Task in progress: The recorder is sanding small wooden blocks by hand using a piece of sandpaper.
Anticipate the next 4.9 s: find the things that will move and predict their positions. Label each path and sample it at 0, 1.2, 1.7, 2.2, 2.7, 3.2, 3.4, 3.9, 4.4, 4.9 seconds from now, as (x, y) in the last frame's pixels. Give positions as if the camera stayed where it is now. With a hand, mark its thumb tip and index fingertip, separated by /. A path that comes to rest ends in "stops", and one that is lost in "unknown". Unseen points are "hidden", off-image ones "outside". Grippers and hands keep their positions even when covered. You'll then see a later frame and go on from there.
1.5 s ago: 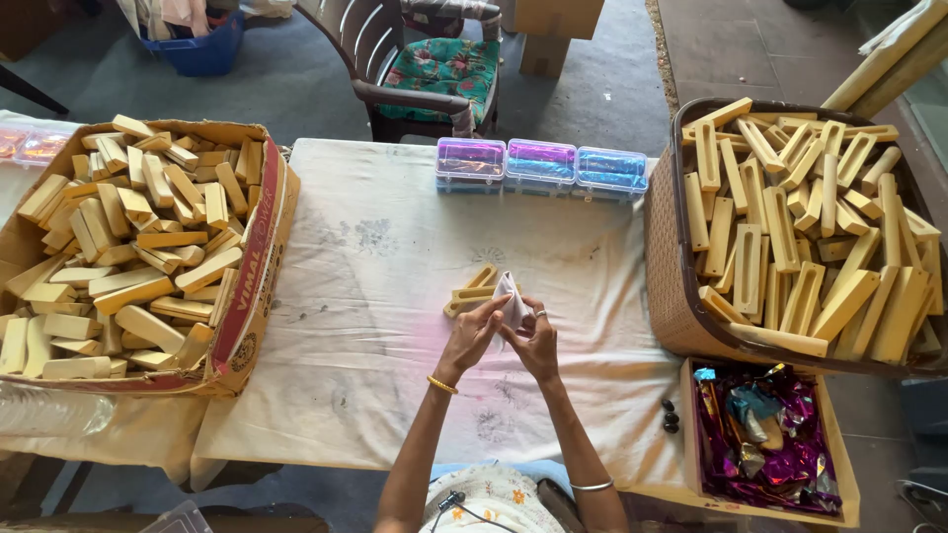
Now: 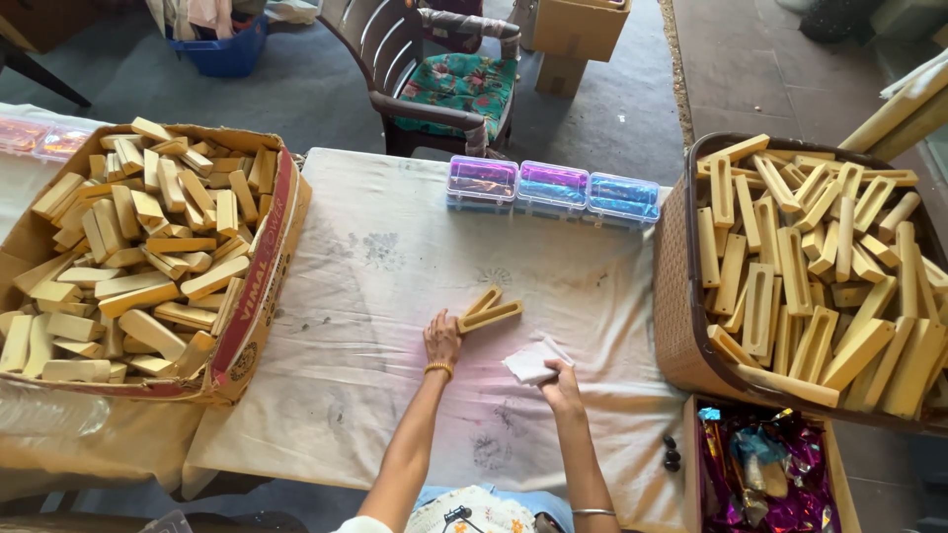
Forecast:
white sandpaper piece: (535, 361) (508, 323) (500, 339) (506, 337) (495, 352) (505, 359) (505, 361) (502, 361) (486, 373) (482, 376)
slotted wooden block: (492, 315) (507, 330) (519, 330) (524, 323) (527, 347) (526, 354) (525, 358) (521, 357) (512, 362) (503, 359)
right hand: (548, 359)/(546, 348) (511, 331)/(506, 318) (504, 351)/(497, 336) (511, 360)/(506, 335) (508, 364)/(511, 351) (517, 354)/(512, 348) (519, 351)/(514, 344) (512, 352)/(510, 351) (498, 380)/(490, 371) (499, 391)/(484, 373)

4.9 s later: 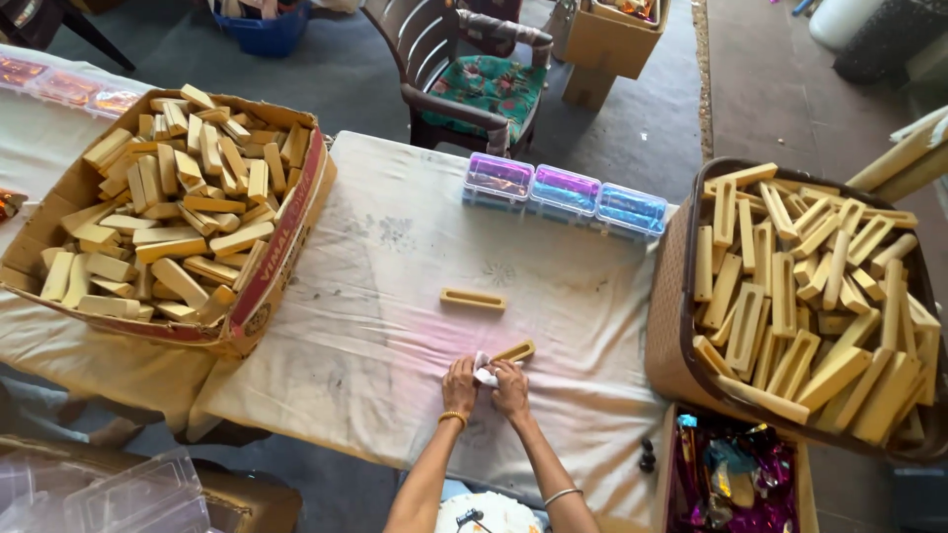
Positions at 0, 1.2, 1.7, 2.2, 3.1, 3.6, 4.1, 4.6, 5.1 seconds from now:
white sandpaper piece: (484, 370) (487, 338) (510, 335) (514, 320) (509, 326) (503, 356) (511, 370) (511, 368) (514, 353)
slotted wooden block: (507, 357) (474, 333) (477, 347) (494, 318) (487, 317) (460, 318) (453, 325) (456, 330) (459, 330)
left hand: (474, 374)/(472, 355) (477, 336)/(474, 317) (475, 337)/(466, 319) (488, 307)/(482, 288) (477, 313)/(476, 296) (442, 308)/(435, 298) (433, 314)/(424, 305) (437, 316)/(429, 308) (442, 317)/(433, 308)
right hand: (499, 387)/(486, 367) (483, 333)/(487, 325) (504, 336)/(514, 336) (510, 326)/(508, 323) (499, 332)/(501, 322) (520, 336)/(520, 330) (543, 369)/(546, 354) (532, 378)/(529, 357) (533, 350)/(537, 350)

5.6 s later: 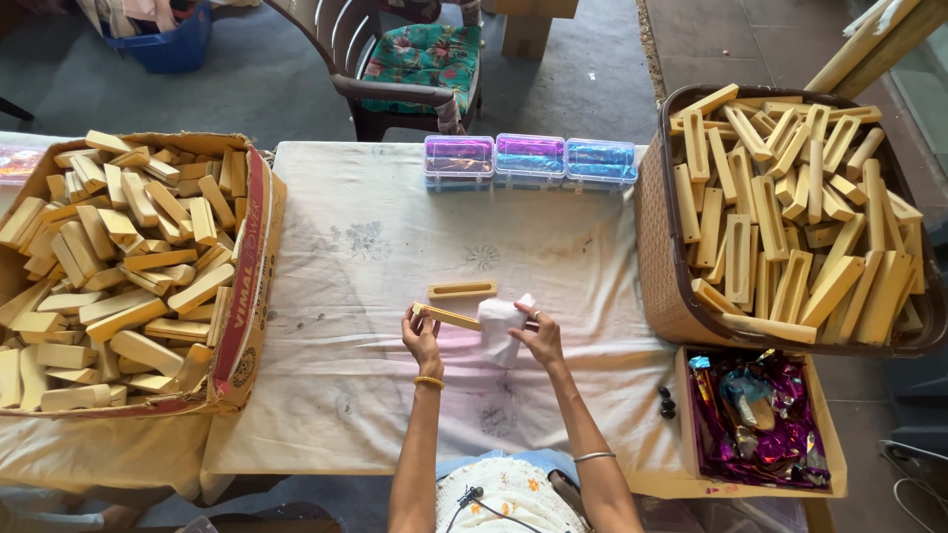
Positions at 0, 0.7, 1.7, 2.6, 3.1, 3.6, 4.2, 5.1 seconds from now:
white sandpaper piece: (502, 326) (532, 292) (481, 293) (479, 291) (486, 293) (485, 294) (488, 304) (490, 306)
slotted wooden block: (447, 317) (473, 320) (469, 301) (468, 300) (466, 303) (468, 303) (474, 304) (476, 303)
left hand: (426, 309)/(416, 302) (449, 308)/(445, 299) (468, 303)/(467, 290) (475, 302)/(469, 292) (467, 301)/(465, 295) (462, 301)/(460, 293) (459, 301)/(460, 293) (465, 301)/(474, 289)
right hand: (509, 328)/(515, 301) (520, 308)/(527, 304) (488, 306)/(483, 301) (488, 295)/(481, 301) (477, 299)/(475, 297) (483, 307)/(480, 299) (490, 314)/(488, 304) (485, 317)/(484, 307)

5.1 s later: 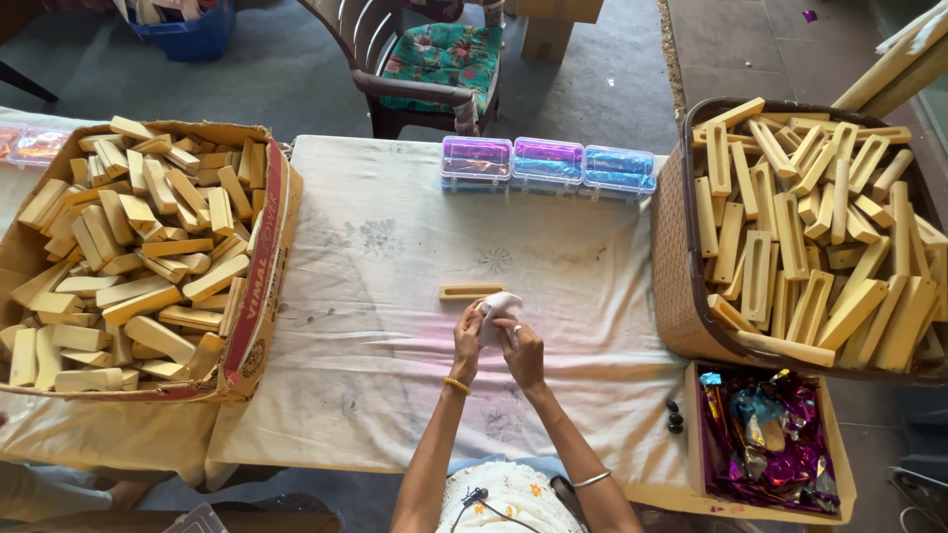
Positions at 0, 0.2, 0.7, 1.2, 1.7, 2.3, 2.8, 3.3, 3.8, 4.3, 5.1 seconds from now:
white sandpaper piece: (501, 314) (501, 312) (514, 333) (503, 326) (508, 324) (510, 317) (510, 318) (511, 322) (498, 348) (499, 347) (505, 344)
slotted wooden block: (486, 309) (486, 306) (505, 342) (493, 314) (496, 316) (501, 320) (500, 318) (495, 316) (483, 321) (501, 364) (468, 316)
left hand: (475, 307)/(484, 295) (475, 305)/(486, 294) (494, 314)/(499, 297) (481, 302)/(482, 289) (484, 303)/(485, 291) (495, 318)/(497, 305) (493, 312)/(494, 298) (486, 305)/(483, 291) (467, 300)/(468, 292) (497, 313)/(501, 306) (442, 298)/(447, 293)
right hand: (495, 325)/(494, 314) (499, 326)/(502, 306) (509, 327)/(512, 318) (501, 336)/(506, 326) (506, 339)/(514, 325) (505, 334)/(516, 320) (510, 334)/(517, 322) (510, 336)/(516, 321) (497, 347)/(496, 336) (504, 316)/(482, 328) (482, 337)/(490, 335)

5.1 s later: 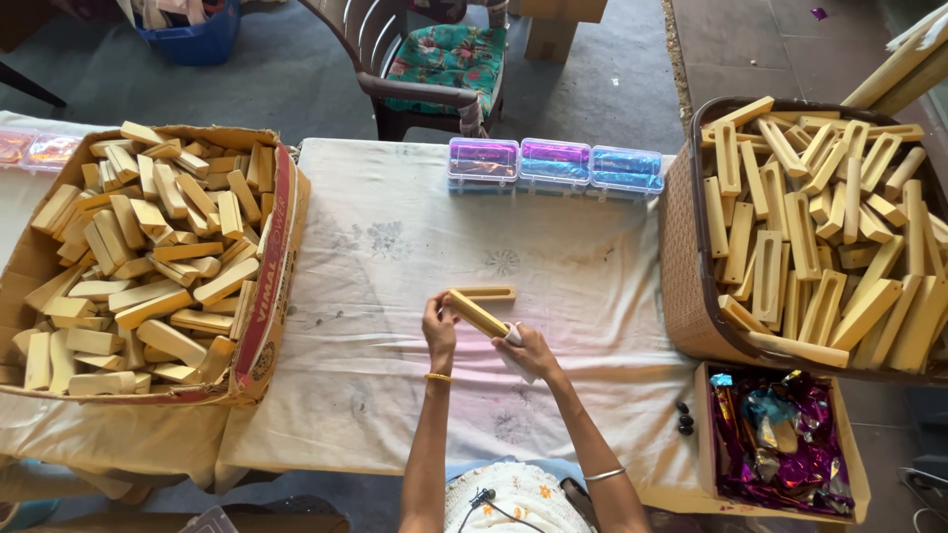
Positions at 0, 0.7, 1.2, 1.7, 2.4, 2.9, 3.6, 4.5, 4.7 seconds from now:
white sandpaper piece: (515, 343) (543, 324) (515, 343) (505, 329) (543, 303) (509, 331) (516, 325) (532, 307) (525, 303)
slotted wooden block: (478, 315) (502, 311) (486, 310) (483, 285) (520, 301) (507, 291) (508, 296) (512, 316) (512, 309)
left hand: (453, 297)/(458, 292) (494, 306)/(491, 287) (480, 299)/(482, 287) (489, 307)/(490, 298) (503, 314)/(511, 307) (493, 310)/(498, 302) (495, 313)/(500, 306) (498, 329)/(504, 317) (506, 328)/(508, 309)
right hand: (493, 336)/(501, 335) (543, 299)/(539, 303) (515, 315)/(514, 317) (499, 335)/(509, 318) (535, 299)/(543, 290) (505, 332)/(505, 317) (511, 326)/(512, 313) (528, 307)/(534, 291) (521, 310)/(527, 296)

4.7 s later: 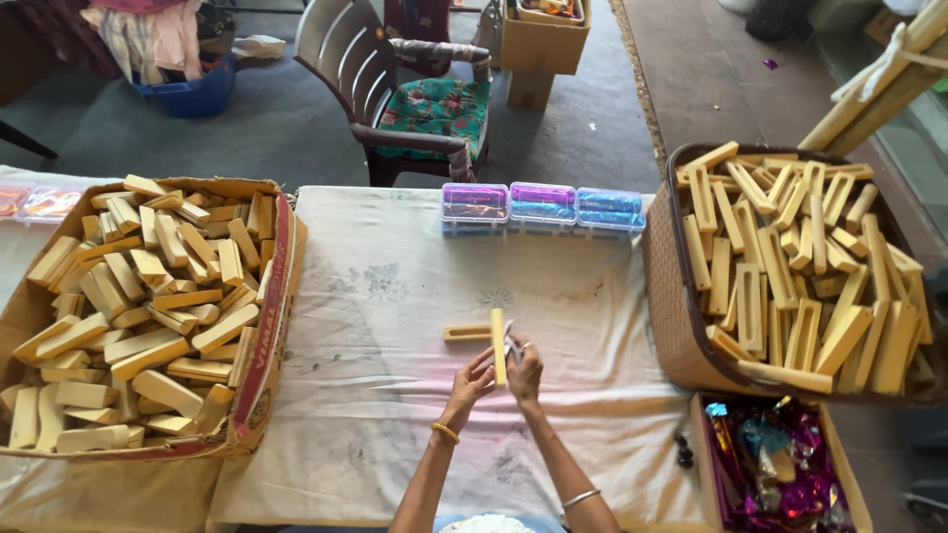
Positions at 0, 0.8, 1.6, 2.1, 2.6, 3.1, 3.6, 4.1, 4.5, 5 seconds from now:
white sandpaper piece: (511, 341) (533, 354) (511, 373) (534, 360) (501, 360) (495, 365) (502, 362) (511, 363) (502, 361) (515, 365)
slotted wooden block: (499, 346) (508, 359) (506, 351) (501, 355) (485, 365) (505, 373) (507, 365) (496, 365) (508, 363) (496, 365)
left hand: (494, 366)/(495, 347) (482, 357)/(502, 373) (480, 365)/(496, 378) (468, 353)/(479, 378) (466, 351)/(477, 380) (484, 353)/(492, 382) (484, 352)/(479, 352) (476, 353)/(474, 350) (485, 354)/(487, 354) (473, 353)/(474, 349)
right hand: (508, 347)/(513, 333) (530, 355)/(533, 341) (513, 368)/(517, 357) (533, 362)/(538, 353) (506, 371)/(502, 355) (509, 373)/(506, 360) (510, 369)/(505, 355) (514, 373)/(511, 357) (511, 368)/(507, 355) (513, 377)/(513, 359)

